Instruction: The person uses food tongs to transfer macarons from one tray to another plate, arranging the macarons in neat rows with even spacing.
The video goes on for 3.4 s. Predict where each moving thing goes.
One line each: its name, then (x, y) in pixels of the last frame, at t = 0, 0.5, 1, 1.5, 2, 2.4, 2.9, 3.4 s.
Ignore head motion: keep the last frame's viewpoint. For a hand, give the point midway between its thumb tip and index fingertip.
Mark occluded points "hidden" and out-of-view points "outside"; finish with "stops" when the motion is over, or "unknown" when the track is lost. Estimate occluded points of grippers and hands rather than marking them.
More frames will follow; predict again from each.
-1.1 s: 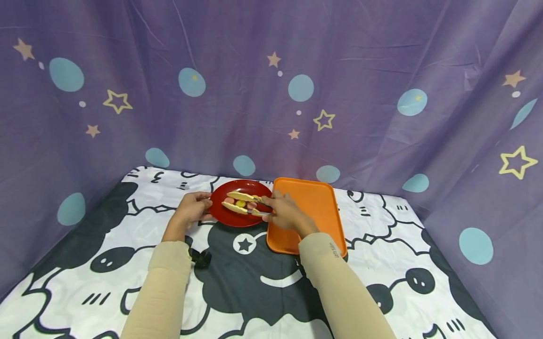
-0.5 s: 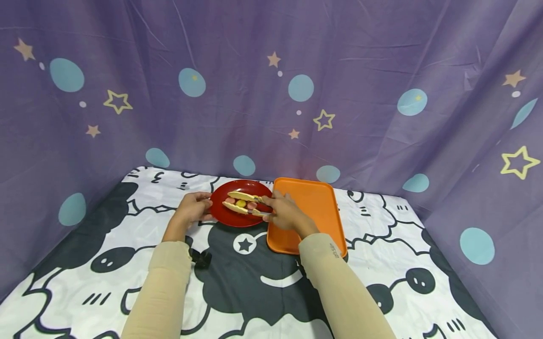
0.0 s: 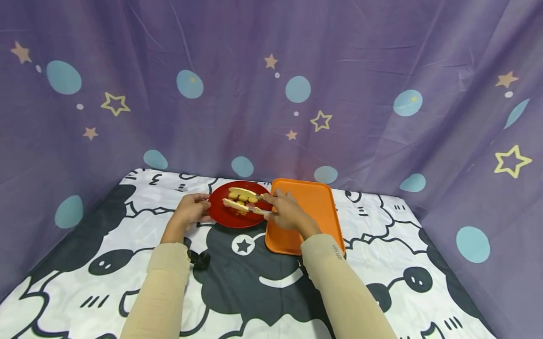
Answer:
yellow-tipped food tongs: (254, 202) (262, 195) (277, 188) (298, 186) (323, 189) (343, 194) (364, 202) (368, 208)
right hand: (256, 206) (264, 200) (276, 191) (295, 190) (320, 194) (340, 198) (360, 205) (363, 212)

